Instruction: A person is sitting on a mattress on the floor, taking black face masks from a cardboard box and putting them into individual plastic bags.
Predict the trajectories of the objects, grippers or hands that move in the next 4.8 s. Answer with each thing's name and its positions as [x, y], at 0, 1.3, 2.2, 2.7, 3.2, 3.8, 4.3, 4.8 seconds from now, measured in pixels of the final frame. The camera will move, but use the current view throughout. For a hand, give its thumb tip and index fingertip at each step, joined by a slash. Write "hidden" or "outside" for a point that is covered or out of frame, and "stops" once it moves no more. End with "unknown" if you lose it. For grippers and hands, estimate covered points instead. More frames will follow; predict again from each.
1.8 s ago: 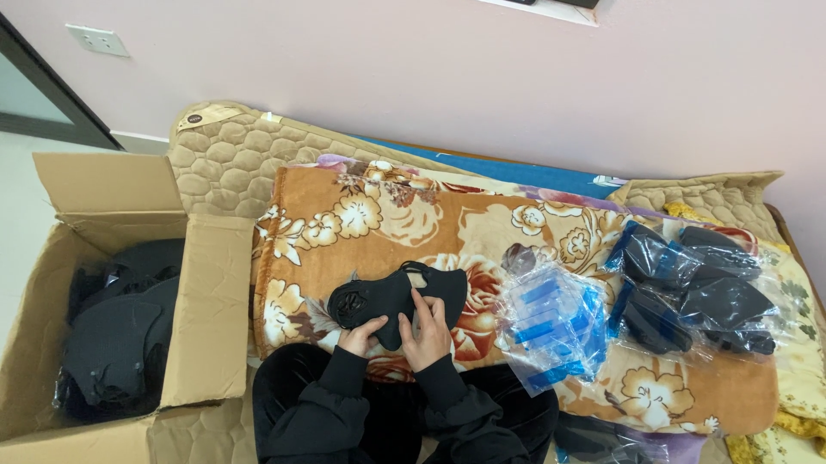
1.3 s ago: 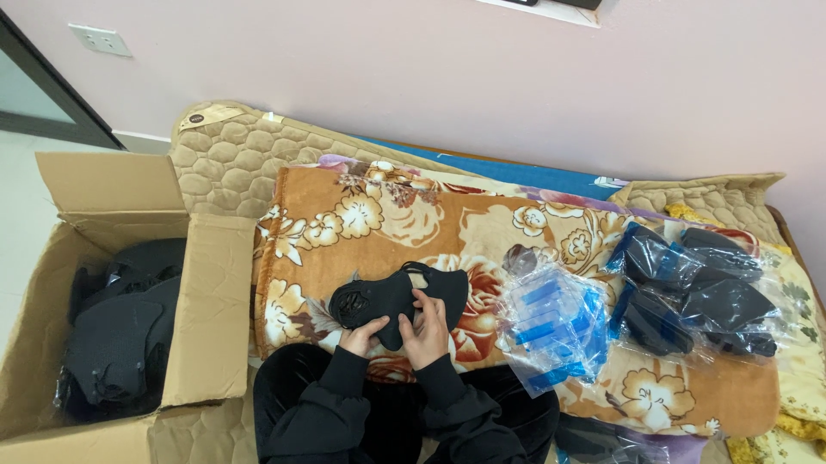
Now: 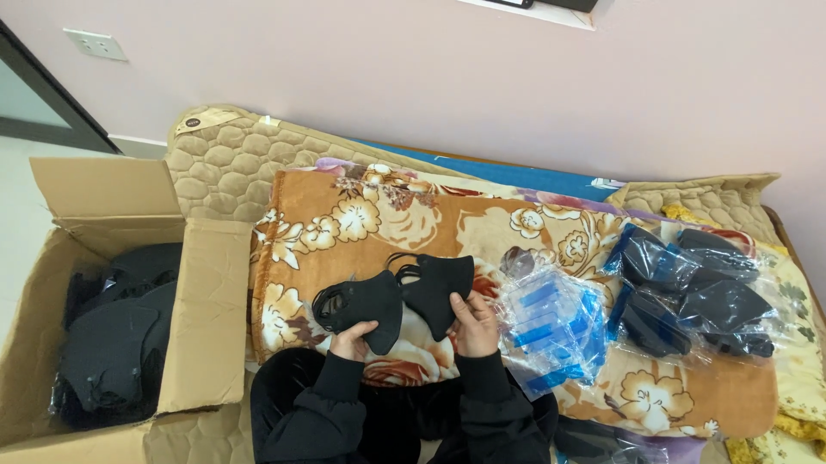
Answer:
black face mask: [368, 307] [372, 308] [370, 301] [366, 298] [396, 287] [432, 291] stops
right hand: [452, 294]/[451, 295] [446, 306]/[450, 298] [391, 313]/[406, 283] [387, 317]/[390, 312] [406, 307]/[407, 300] [449, 295]/[455, 284] [446, 301]/[462, 284] [445, 301]/[460, 281]

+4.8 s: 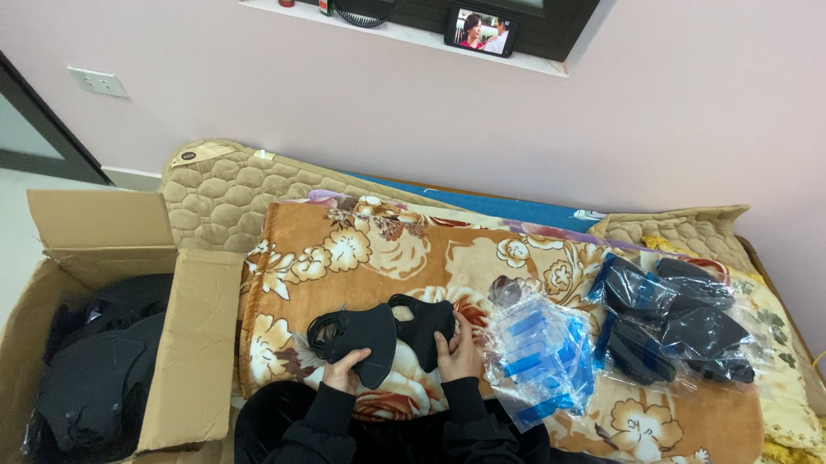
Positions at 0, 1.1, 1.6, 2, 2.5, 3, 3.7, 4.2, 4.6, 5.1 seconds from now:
black face mask: [363, 336] [367, 332] [361, 331] [379, 332] [427, 322] [426, 329] [426, 330] [431, 324] stops
black face mask: hidden hidden hidden hidden [363, 337] [363, 341] [365, 341] [364, 335] [362, 333] [379, 330]
left hand: [366, 349]/[364, 339] [373, 353]/[372, 342] [375, 353]/[374, 344] [376, 351]/[373, 339] [378, 348]/[360, 333] [379, 354]/[356, 335] [380, 354]/[365, 341] [373, 364]/[375, 348] [371, 358]/[374, 348] [377, 355]/[373, 341]
right hand: [438, 333]/[453, 312] [399, 339]/[404, 318] [381, 354]/[381, 346] [405, 340]/[403, 336] [452, 327]/[449, 327] [449, 333]/[449, 333] [434, 339]/[444, 319] [391, 354]/[402, 325] [379, 359]/[381, 347] [403, 342]/[404, 339]

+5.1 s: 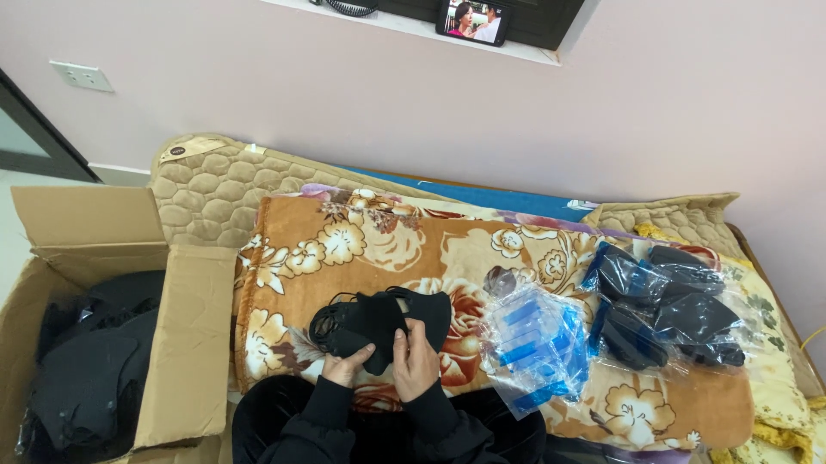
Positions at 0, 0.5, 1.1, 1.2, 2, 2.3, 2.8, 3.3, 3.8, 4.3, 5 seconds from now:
black face mask: [376, 321] [421, 315] [421, 320] [421, 320] [421, 318] [425, 313] [425, 313] [425, 313] [425, 313] hidden hidden
black face mask: hidden [357, 330] [358, 330] [357, 331] [359, 330] [362, 326] [362, 325] [362, 323] [376, 320] [421, 314] [420, 319]
right hand: [400, 333]/[400, 330] [439, 323]/[445, 325] [443, 330]/[450, 318] [443, 329]/[449, 316] [419, 332]/[433, 315] [427, 327]/[438, 312] [386, 341]/[400, 311] [384, 340]/[393, 324] [399, 335]/[402, 332] [440, 320]/[443, 325] [435, 326]/[446, 314]

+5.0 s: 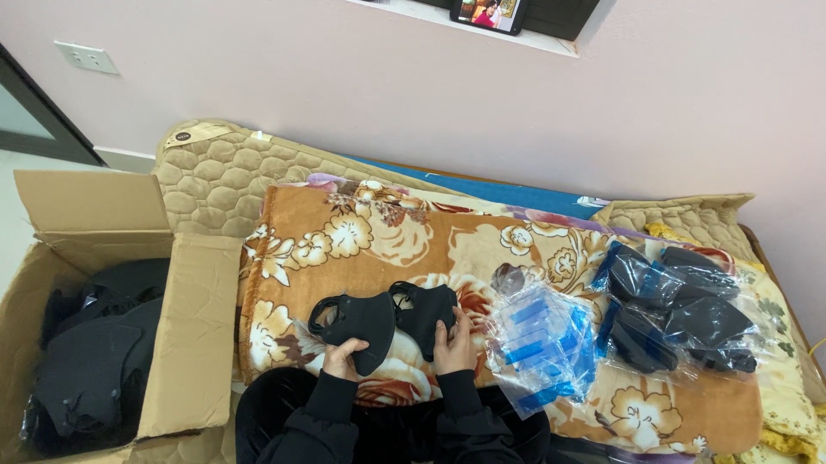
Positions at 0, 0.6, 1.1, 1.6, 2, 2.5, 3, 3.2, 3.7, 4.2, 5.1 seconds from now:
black face mask: [363, 325] [365, 322] [366, 320] [364, 319] [366, 319] [366, 318] [378, 319] [400, 315] [426, 314] [425, 314] [431, 308]
left hand: [364, 342]/[366, 338] [368, 338]/[369, 335] [376, 339]/[373, 324] [375, 340]/[374, 335] [374, 339]/[374, 336] [375, 341]/[374, 337] [378, 337]/[374, 325] [373, 337]/[368, 318] [356, 334]/[362, 329] [360, 336]/[362, 331] [379, 335]/[370, 314]
right hand: [441, 322]/[452, 310] [439, 321]/[448, 307] [404, 330]/[410, 306] [390, 339]/[397, 317] [391, 341]/[403, 313] [386, 335]/[394, 325] [400, 332]/[404, 323] [418, 329]/[425, 335] [445, 322]/[450, 320] [440, 323]/[454, 310] [423, 324]/[424, 310]

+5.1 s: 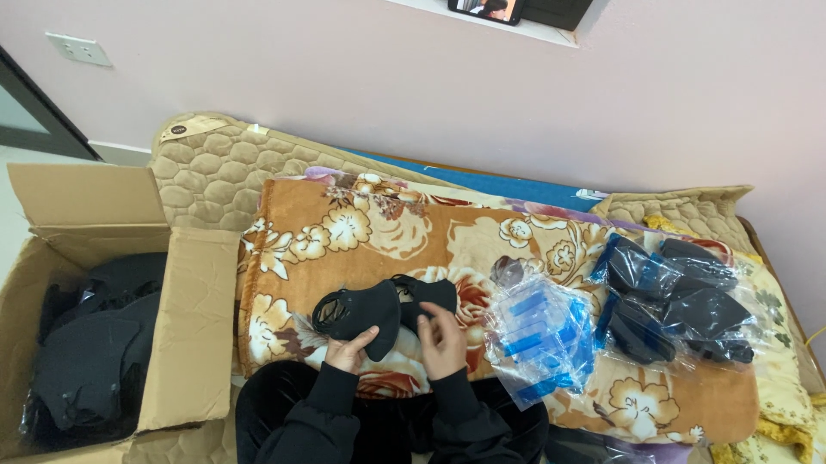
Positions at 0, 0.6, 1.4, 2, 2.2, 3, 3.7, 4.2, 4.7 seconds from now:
black face mask: [366, 314] [368, 313] [369, 313] [367, 314] [364, 314] [366, 313] [430, 301] stops
left hand: [378, 329]/[369, 308] [378, 333]/[373, 314] [381, 333]/[375, 313] [381, 334]/[376, 321] [380, 334]/[376, 322] [379, 333]/[378, 323] [369, 325]/[361, 313] [377, 327]/[366, 310] [379, 327]/[366, 308]
right hand: [422, 318]/[423, 304] [393, 325]/[399, 304] [393, 326]/[404, 309] [390, 327]/[400, 329] [393, 326]/[395, 324] [385, 333]/[387, 327] [450, 307]/[451, 304] [445, 312]/[455, 307] [443, 311]/[448, 300]

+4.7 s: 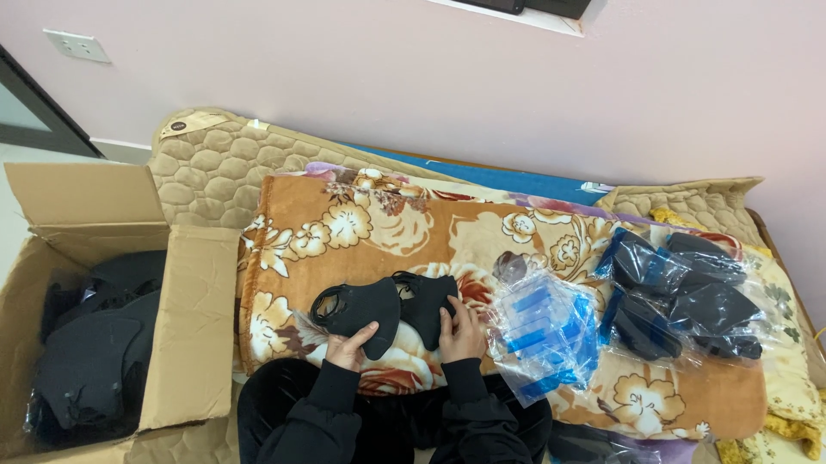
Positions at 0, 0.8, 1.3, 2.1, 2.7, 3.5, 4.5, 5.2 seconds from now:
black face mask: [366, 309] [368, 311] [367, 312] [364, 313] [374, 310] [428, 304] [425, 305] [432, 296]
right hand: [444, 307]/[449, 297] [412, 319]/[407, 307] [397, 327]/[404, 300] [394, 323]/[396, 312] [398, 323]/[401, 317] [451, 307]/[454, 305] [445, 308]/[453, 298] [416, 313]/[410, 302]

